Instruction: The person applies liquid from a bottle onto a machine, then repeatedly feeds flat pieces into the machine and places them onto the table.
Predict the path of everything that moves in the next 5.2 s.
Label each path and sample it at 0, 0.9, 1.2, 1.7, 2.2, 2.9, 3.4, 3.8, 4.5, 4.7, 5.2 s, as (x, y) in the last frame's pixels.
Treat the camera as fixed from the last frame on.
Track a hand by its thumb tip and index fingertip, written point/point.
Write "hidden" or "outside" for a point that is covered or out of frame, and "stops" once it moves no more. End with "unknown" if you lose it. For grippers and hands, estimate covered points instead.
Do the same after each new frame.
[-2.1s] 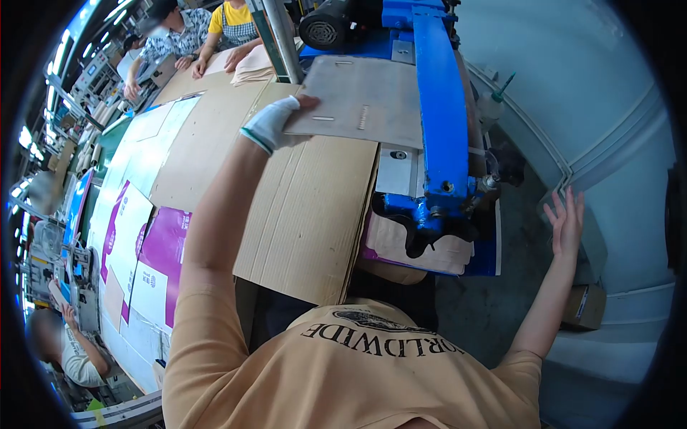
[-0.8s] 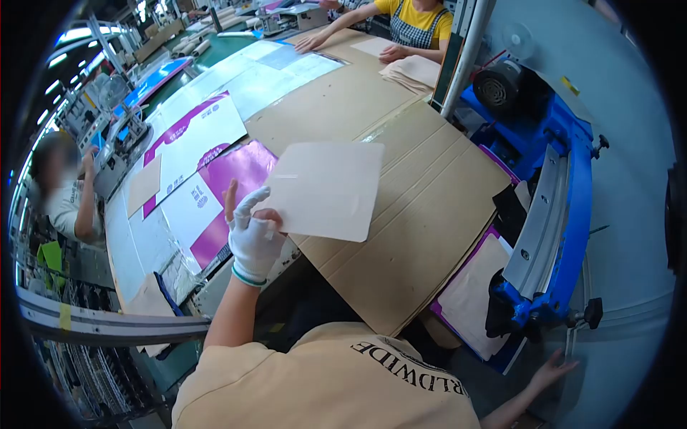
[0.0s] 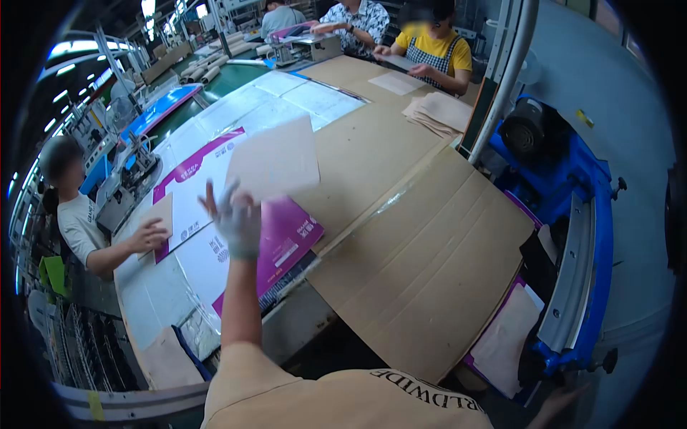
translucent grey template sheet: hidden (379, 152) (379, 152) (379, 152) (383, 147) (399, 140) (424, 160) stops
flat beige piece with translucent template: hidden hidden hidden hidden hidden hidden hidden (475, 251) (455, 237) (448, 229) (463, 183)
left hand: (252, 192)/(247, 187) (447, 390)/(479, 400) outside (480, 337)/(492, 333) (376, 170)/(381, 159) (380, 140)/(379, 123) (449, 260)/(468, 239) (454, 321)/(467, 299) (436, 271)/(450, 233) (421, 254)/(447, 232) (400, 186)/(420, 180)
right hand: (567, 380)/(588, 380) (560, 391)/(582, 392) (558, 403)/(579, 405) (552, 400)/(571, 400) (553, 399)/(572, 394) (556, 396)/(575, 393) (553, 395)/(572, 391) (540, 382)/(558, 381) (542, 393)/(557, 391) (545, 396)/(561, 394) (619, 370)/(631, 358)

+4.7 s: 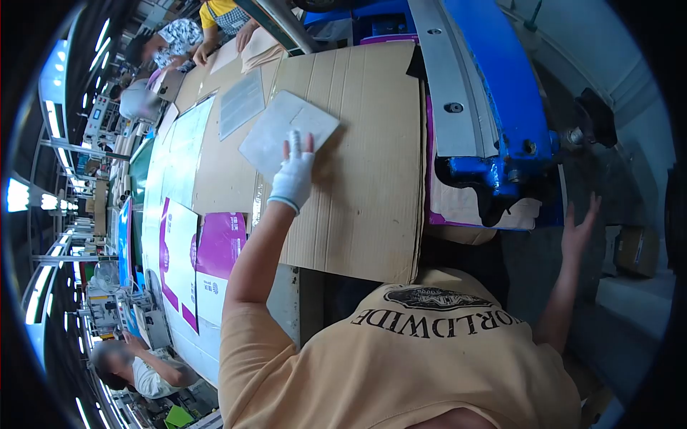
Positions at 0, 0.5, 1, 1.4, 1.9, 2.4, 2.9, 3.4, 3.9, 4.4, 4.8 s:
flat beige piece with translucent template: (289, 135) (211, 120) outside (574, 52) (498, 52) (389, 47) outside (561, 66) (392, 61) (197, 202) (163, 285)
left hand: (301, 170)/(302, 134) (180, 176)/(182, 160) (337, 2)/outside (349, 75)/(349, 69) (382, 54)/(400, 67) (297, 79)/(316, 75) outside (362, 69)/(365, 75) (361, 68)/(374, 69) (183, 190)/(193, 178) (151, 266)/(134, 277)
right hand: (574, 204)/(593, 192) (641, 129)/(647, 104) unknown

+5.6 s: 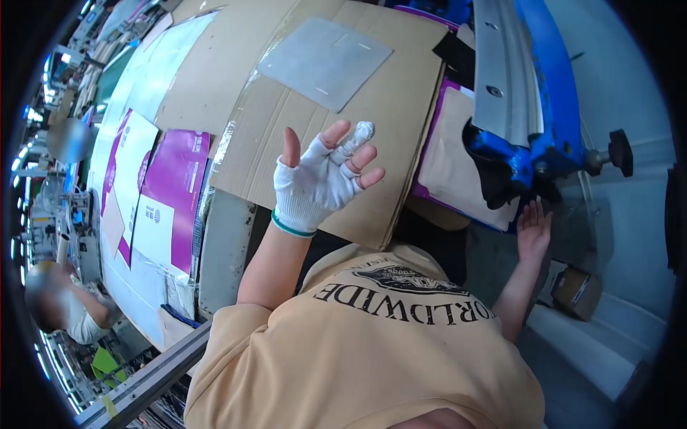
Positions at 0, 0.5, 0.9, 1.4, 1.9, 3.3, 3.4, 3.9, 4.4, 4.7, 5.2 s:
flat beige piece with translucent template: (324, 62) (324, 62) (332, 56) (319, 53) (290, 30) (539, 72) (530, 61) (427, 4) (617, 67) (588, 103) (480, 40)
left hand: (283, 130)/(342, 121) (325, 121)/(377, 119) (350, 107)/(335, 67) (322, 91)/(341, 62) (257, 63)/(265, 43) (446, 23)/(450, 43) (449, 19)/(455, 38) outside unknown
right hand: (551, 216)/(539, 203) (557, 222)/(545, 209) (560, 221)/(547, 209) (559, 228)/(547, 216) (589, 211)/(580, 195) (617, 155)/(594, 142) (626, 166)/(605, 155) (643, 157)/(635, 139) (652, 140)/(646, 129) (622, 162)/(619, 151) (615, 185)/(613, 176)

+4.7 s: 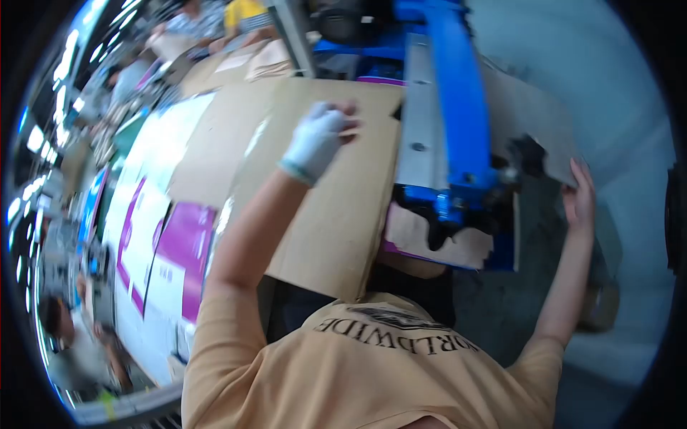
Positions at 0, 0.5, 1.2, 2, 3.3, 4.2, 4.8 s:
flat beige piece with translucent template: (526, 123) (403, 110) (232, 85) (155, 192) hidden hidden hidden
flat beige piece with translucent template: hidden hidden hidden hidden (211, 139) (223, 135) (249, 138)
left hand: (345, 108)/(351, 107) (368, 106)/(374, 121) (207, 154)/(197, 141) (151, 228)/(148, 226) (290, 249)/(288, 228) (229, 163)/(229, 138) (231, 187)/(237, 160)
right hand: (576, 163)/(573, 154) (573, 189)/(575, 181) (569, 209)/(599, 202) (562, 237)/(587, 233) (545, 251)/(572, 243) stops

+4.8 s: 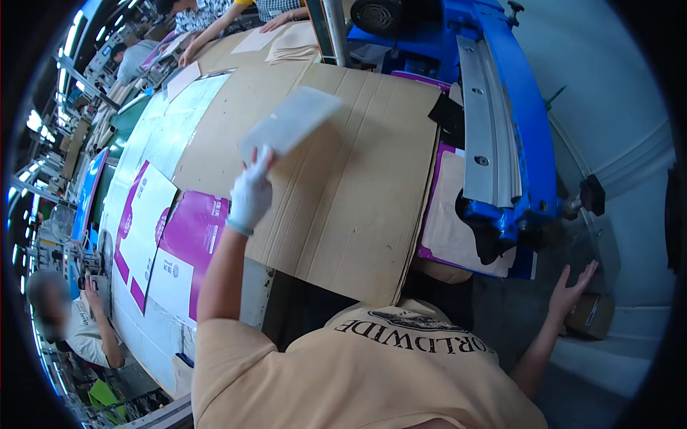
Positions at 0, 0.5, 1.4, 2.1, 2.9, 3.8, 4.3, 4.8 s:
flat beige piece with translucent template: (290, 124) (294, 185) (498, 105) (539, 142) (412, 74) (563, 145) (466, 107) (231, 165)
left hand: (257, 178)/(267, 148) (238, 192)/(250, 173) unknown
right hand: (572, 267)/(594, 261) (576, 263)/(598, 259) (643, 125)/(629, 84) (596, 175)/(583, 166) (646, 202)/(643, 189) (595, 180)/(588, 175) (610, 215)/(605, 208) (606, 237)/(607, 230)

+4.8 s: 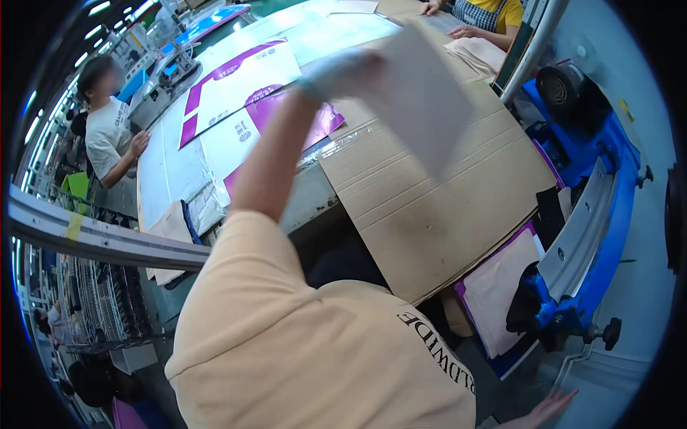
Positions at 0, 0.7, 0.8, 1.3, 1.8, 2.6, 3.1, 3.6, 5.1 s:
flat beige piece with translucent template: (416, 99) (220, 109) (220, 109) hidden hidden hidden hidden hidden hidden
flat beige piece with translucent template: hidden hidden hidden hidden (492, 226) (480, 266) (485, 224) (557, 230) (572, 193)
left hand: (372, 77)/(384, 63) (390, 146)/(395, 125) (435, 201)/(447, 179) (457, 264)/(477, 237) (456, 227)/(473, 199) (449, 296)/(481, 289) (445, 204)/(448, 201) (594, 203)/(618, 198) (568, 175)/(563, 179)
right hand: (577, 392)/(579, 389) (547, 390)/(548, 391) (544, 387)/(547, 385) (542, 367)/(544, 352) (540, 367)/(543, 347) (539, 367)/(540, 346) (561, 392)/(568, 368) (619, 253)/(647, 168) (608, 352)/(599, 351)

